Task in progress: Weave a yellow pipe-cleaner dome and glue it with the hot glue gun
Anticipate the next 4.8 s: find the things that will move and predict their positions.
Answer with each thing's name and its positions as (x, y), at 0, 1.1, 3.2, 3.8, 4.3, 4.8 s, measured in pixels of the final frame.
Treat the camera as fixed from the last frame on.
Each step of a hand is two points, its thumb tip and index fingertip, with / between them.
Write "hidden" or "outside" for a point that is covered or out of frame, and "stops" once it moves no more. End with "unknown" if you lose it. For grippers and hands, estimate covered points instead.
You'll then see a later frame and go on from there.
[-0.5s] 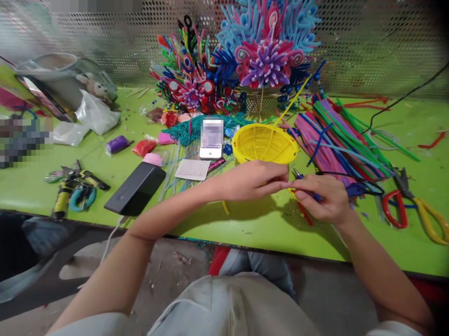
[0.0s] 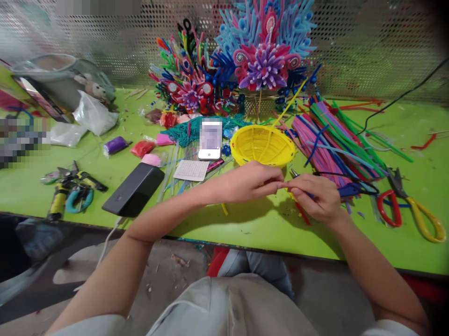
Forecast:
yellow pipe-cleaner dome: (262, 147) (262, 147) (262, 147) (257, 161) (252, 171) (255, 167)
right hand: (290, 188)/(281, 189) (289, 188)/(277, 175) (282, 190)/(276, 185) (273, 192)/(267, 183) (272, 194)/(266, 187) (280, 184)/(277, 174)

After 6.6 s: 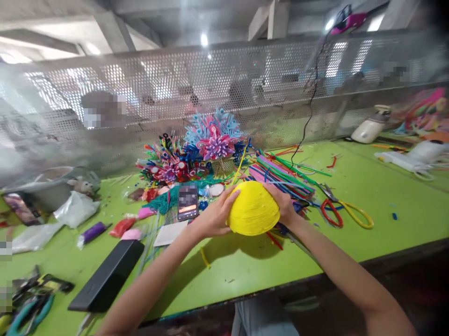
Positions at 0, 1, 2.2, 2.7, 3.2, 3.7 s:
yellow pipe-cleaner dome: (253, 209) (250, 191) (235, 179) (231, 178) (223, 181) (239, 160)
right hand: (265, 201)/(262, 183) (267, 188)/(261, 172) (256, 179)/(253, 166) (248, 179)/(247, 160) (244, 184)/(239, 168) (249, 171)/(257, 156)

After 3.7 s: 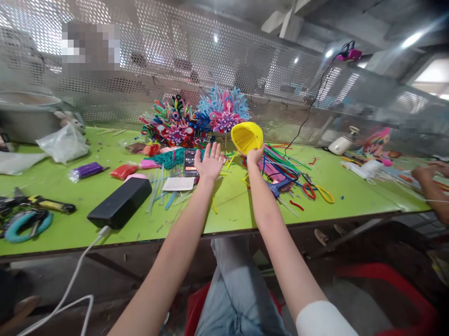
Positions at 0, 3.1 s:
yellow pipe-cleaner dome: (247, 137) (231, 148)
left hand: (199, 149)/(212, 143) (211, 145)/(216, 144)
right hand: (253, 149)/(262, 138) (252, 156)/(253, 153)

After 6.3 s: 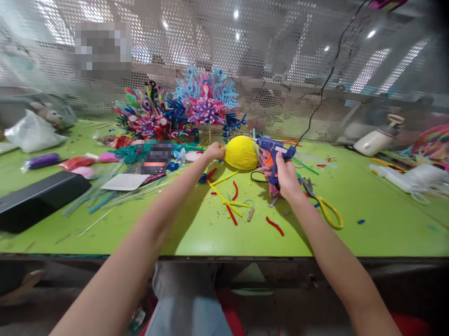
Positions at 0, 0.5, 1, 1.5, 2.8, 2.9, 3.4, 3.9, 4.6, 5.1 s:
blue hot glue gun: (275, 152) (279, 148) (275, 150) (276, 148) (270, 153) (269, 152) (267, 153) (266, 155) (260, 162) (250, 184)
red pipe-cleaner scrap: (232, 214) (232, 214) (232, 214) (232, 214) (240, 228) (237, 231) (253, 240) (280, 277) hidden hidden
red pipe-cleaner scrap: (275, 225) (275, 225) (275, 225) (275, 225) (275, 225) (275, 225) (275, 225) (285, 254) hidden hidden
curved red pipe-cleaner scrap: (236, 190) (236, 190) (236, 190) (235, 191) (232, 221) (231, 222) (259, 215) hidden hidden hidden
bent yellow pipe cleaner: (224, 199) (224, 199) (224, 199) (224, 199) (214, 190) (214, 190) (217, 192) (211, 198) stops
left hand: (231, 145)/(229, 146) (233, 178)/(231, 178) (222, 176)/(227, 173) (233, 190)/(240, 184) (231, 221)/(234, 221) (230, 219)/(231, 220) (252, 213)/(253, 215) (287, 263)/(292, 247) (290, 302)/(292, 249) (238, 214)/(247, 215)
right hand: (276, 148)/(268, 154) (279, 152)/(272, 155) (274, 153)/(268, 156) (274, 151)/(267, 156) (269, 156)/(264, 157) (269, 157)/(263, 159) (266, 159)/(261, 160) (266, 159)/(258, 160) (253, 168)/(257, 169) (256, 187)/(249, 179)

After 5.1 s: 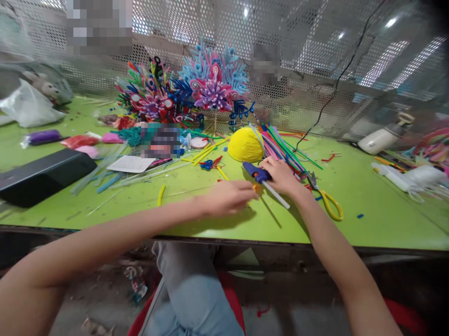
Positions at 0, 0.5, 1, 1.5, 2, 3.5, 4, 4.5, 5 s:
blue hot glue gun: (258, 174) (249, 178) stops
blue pipe-cleaner scrap: (206, 165) (206, 165) (200, 163) (252, 219) hidden hidden hidden hidden hidden
left hand: (247, 201)/(255, 203) (199, 186)/(196, 190) stops
right hand: (263, 177)/(256, 169) (248, 167)/(235, 164) (207, 165)/(201, 167) (216, 178)/(216, 181) (232, 163)/(228, 164) (221, 146)/(219, 146) (221, 156)/(223, 155) (226, 145)/(227, 147) (227, 148)/(225, 149)

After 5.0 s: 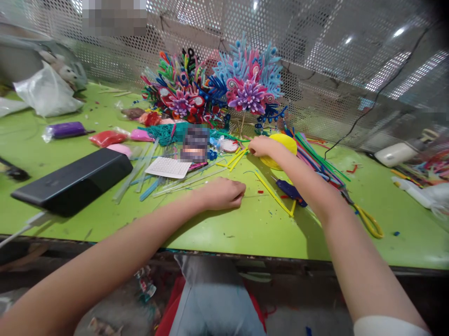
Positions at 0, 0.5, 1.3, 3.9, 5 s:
left hand: (239, 198)/(237, 200) (240, 197)/(237, 198) (239, 197)/(238, 199) (182, 130)/(179, 131) (170, 124)/(158, 130)
right hand: (256, 153)/(253, 154) (254, 154)/(251, 152) (224, 153)/(219, 152) (211, 150)/(211, 141) (221, 162)/(224, 157)

